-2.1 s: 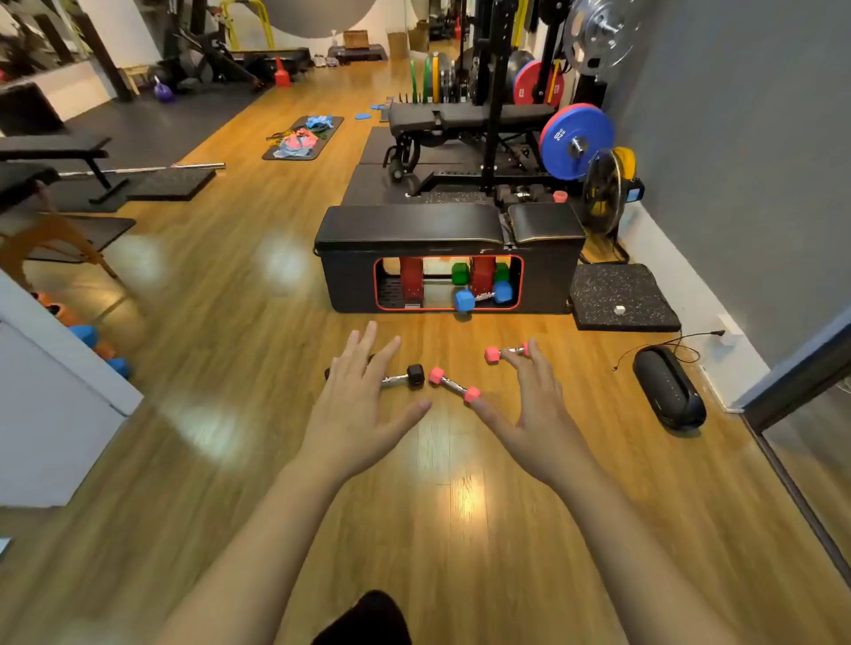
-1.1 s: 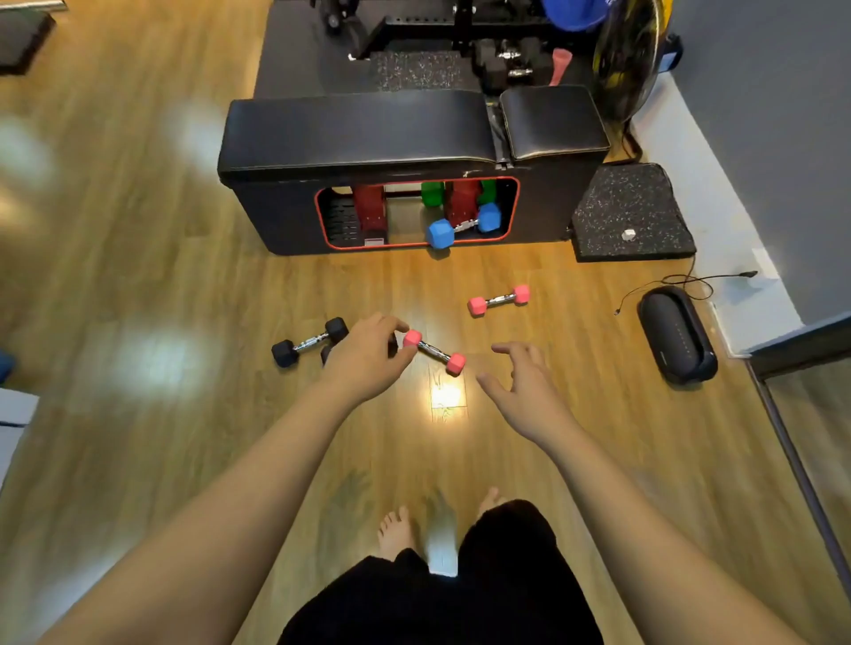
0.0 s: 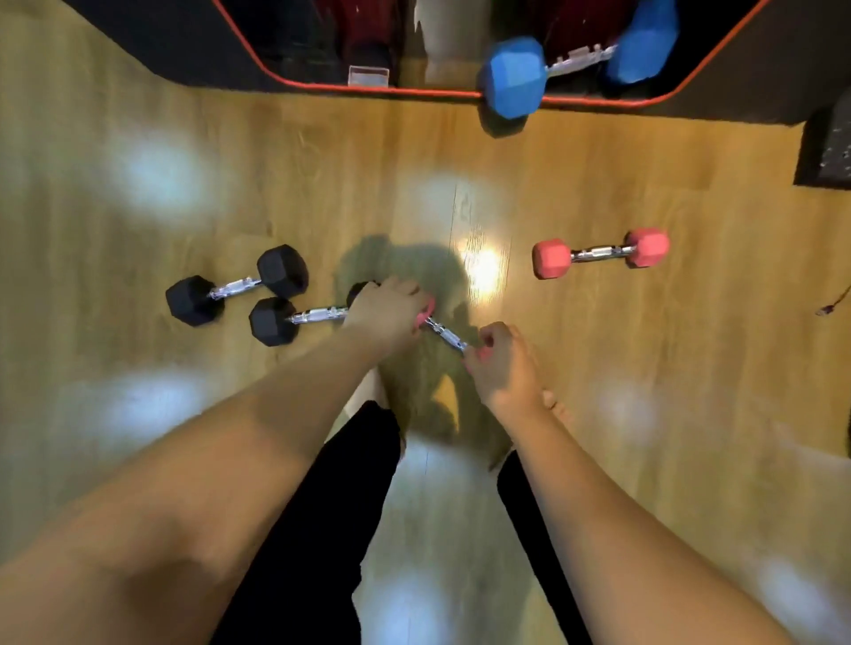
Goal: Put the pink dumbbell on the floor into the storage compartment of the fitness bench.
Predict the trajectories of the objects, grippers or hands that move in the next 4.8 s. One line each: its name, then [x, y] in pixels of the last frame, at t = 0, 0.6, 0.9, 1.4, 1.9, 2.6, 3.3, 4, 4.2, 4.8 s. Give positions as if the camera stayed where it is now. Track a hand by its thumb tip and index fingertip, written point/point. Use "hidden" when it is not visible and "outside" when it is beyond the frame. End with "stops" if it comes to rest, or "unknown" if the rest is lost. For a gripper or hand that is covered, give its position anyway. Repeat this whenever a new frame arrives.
pink hex dumbbell: [451, 336] [449, 335] [461, 294] [496, 163] [504, 167] [506, 156] [505, 162] [548, 91] [580, 30] outside
left hand: [418, 319]/[423, 305] [414, 317]/[429, 300] [421, 280]/[432, 256] [447, 184]/[452, 143] [473, 176]/[472, 138] [480, 131]/[457, 98] [472, 170]/[458, 139] [503, 95]/[489, 38] [523, 34]/outside outside
right hand: [468, 349]/[476, 340] [469, 364]/[481, 345] [481, 323]/[492, 303] [530, 187]/[540, 150] [531, 185]/[539, 154] [540, 181]/[589, 161] [535, 171]/[566, 153] [587, 107]/[635, 83] [622, 54]/[688, 27] outside

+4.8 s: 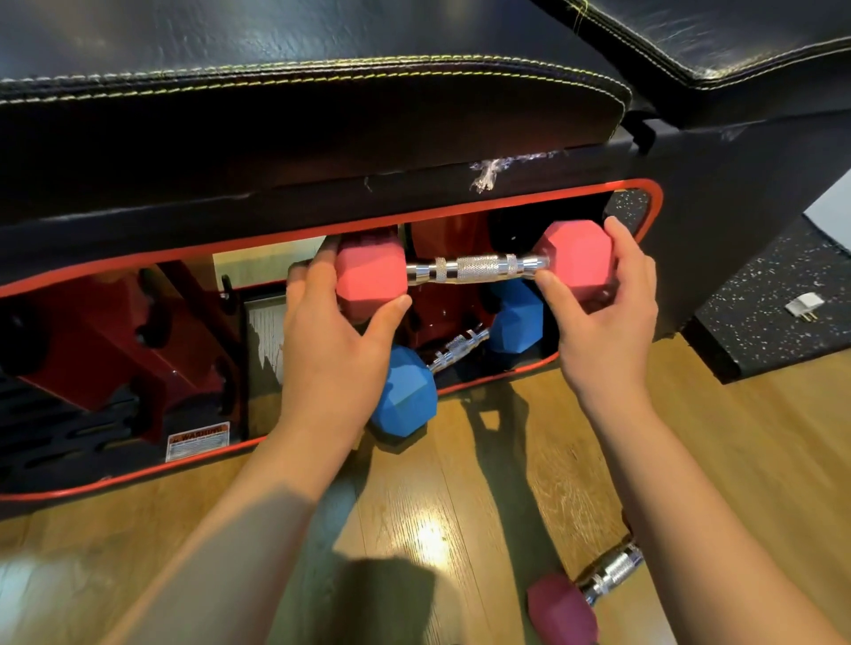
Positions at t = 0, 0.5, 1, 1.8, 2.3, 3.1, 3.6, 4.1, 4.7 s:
pink hex dumbbell: [476, 269] [467, 239] [462, 238] stops
pink hex dumbbell: [614, 571] [614, 571] [614, 571] [614, 571] [614, 571] [614, 572] [557, 550] [501, 517] [485, 371]
left hand: [406, 291]/[350, 240] [403, 255]/[364, 285] [437, 267]/[393, 314] [437, 299]/[371, 319] [581, 526]/[525, 466] [607, 587]/[633, 589] [530, 529]/[547, 550] [475, 517]/[494, 529] [460, 375]/[470, 375]
right hand: [547, 269]/[613, 219] [529, 228]/[563, 230] [496, 238]/[538, 252] [517, 271]/[558, 256] [624, 489]/[645, 470] [638, 534]/[630, 551] [589, 539]/[579, 554] [527, 499]/[517, 503] [522, 352]/[511, 358]

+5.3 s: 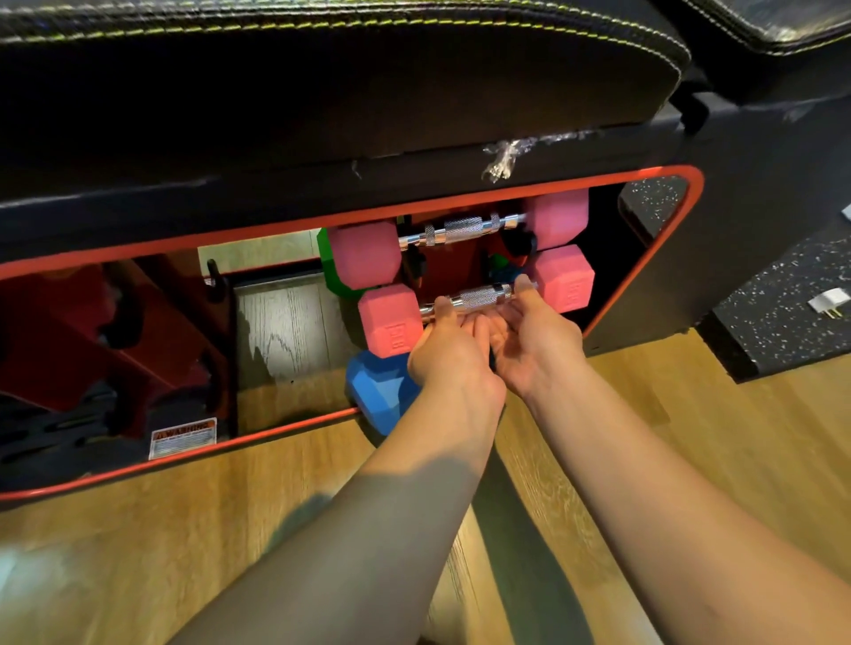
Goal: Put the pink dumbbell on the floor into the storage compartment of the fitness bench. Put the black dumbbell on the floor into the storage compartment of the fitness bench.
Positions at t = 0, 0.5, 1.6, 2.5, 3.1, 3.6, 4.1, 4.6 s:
pink hex dumbbell: [476, 299] [458, 290] [452, 288] [460, 287] stops
left hand: [449, 297]/[467, 306] [445, 317]/[448, 301] [432, 298]/[387, 326] [420, 303]/[397, 331] [418, 313]/[383, 343] [287, 385]/[273, 346] outside outside
right hand: [507, 280]/[497, 293] [486, 293]/[479, 292] [490, 298]/[540, 246] [493, 298]/[544, 259] [488, 300]/[542, 254] [411, 341]/[474, 307] outside/[21, 495] outside

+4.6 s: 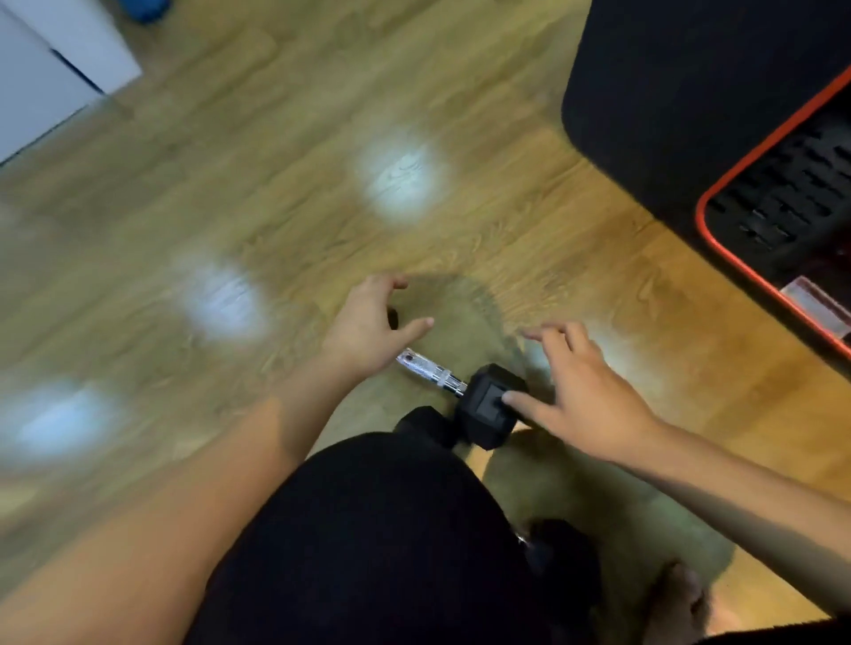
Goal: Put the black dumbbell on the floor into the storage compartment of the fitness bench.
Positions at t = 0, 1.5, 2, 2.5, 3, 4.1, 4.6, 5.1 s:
black hex dumbbell: [433, 372] [652, 377] [718, 396] [723, 394] [722, 395] [726, 398] [821, 360] outside
left hand: [431, 319]/[408, 286] [609, 352]/[577, 300] [669, 373]/[647, 308] [667, 371]/[669, 290] [673, 368]/[673, 297] [665, 372]/[680, 302] [750, 330]/[770, 252] [847, 246]/outside
right hand: [503, 395]/[524, 329] [692, 462]/[715, 389] [751, 480]/[834, 435] [759, 443]/[845, 437] [754, 447]/[848, 442] [760, 451]/[850, 444] outside outside

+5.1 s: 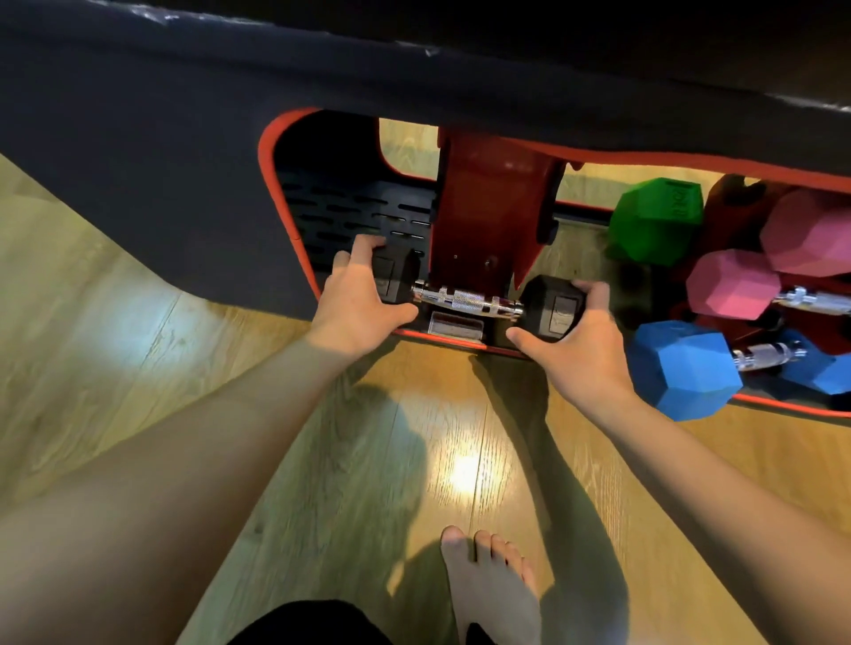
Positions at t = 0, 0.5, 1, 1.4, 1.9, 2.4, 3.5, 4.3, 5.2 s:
black hex dumbbell: [468, 302] [467, 283] stops
black hex dumbbell: hidden hidden hidden hidden hidden outside outside [421, 474] [422, 469]
left hand: [413, 308]/[387, 241] [440, 305]/[389, 239] [432, 305]/[386, 242] [434, 304]/[390, 238] [415, 306]/[380, 231] [326, 410]/[294, 347] outside [382, 476]/[365, 419] [381, 485]/[357, 412]
right hand: [512, 331]/[571, 283] [492, 311]/[561, 256] [497, 310]/[565, 265] [496, 315]/[559, 265] [497, 328]/[567, 262] [435, 432]/[479, 350] outside [506, 505]/[494, 424] [468, 490]/[516, 423]

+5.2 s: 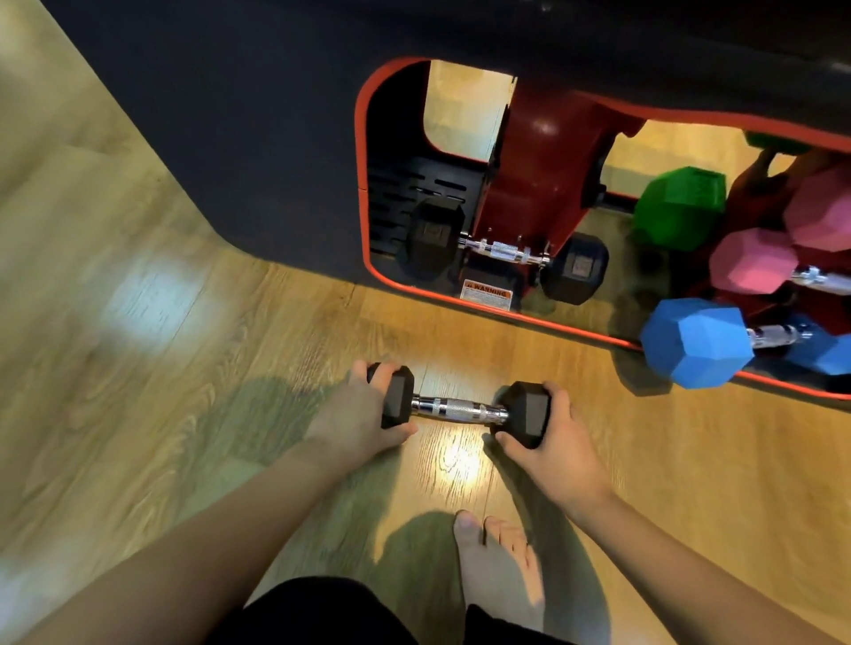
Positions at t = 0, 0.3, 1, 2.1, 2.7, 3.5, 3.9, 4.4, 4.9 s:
black hex dumbbell: [459, 410] [460, 410] [462, 411] [574, 180] [561, 143] [557, 149] stops
left hand: [415, 428]/[395, 362] [415, 435]/[395, 364] [416, 436]/[379, 370] [489, 214]/[431, 101] [522, 174]/[426, 90] [517, 165]/[419, 101] [514, 166]/[417, 109] [518, 159]/[430, 133] [514, 174]/[418, 106]
right hand: [497, 435]/[543, 379] [497, 433]/[538, 383] [498, 440]/[546, 383] [624, 230]/[740, 162] [610, 166]/[642, 223] [573, 190]/[673, 180] [581, 192]/[644, 232] [581, 180]/[644, 221] [591, 183]/[644, 221]

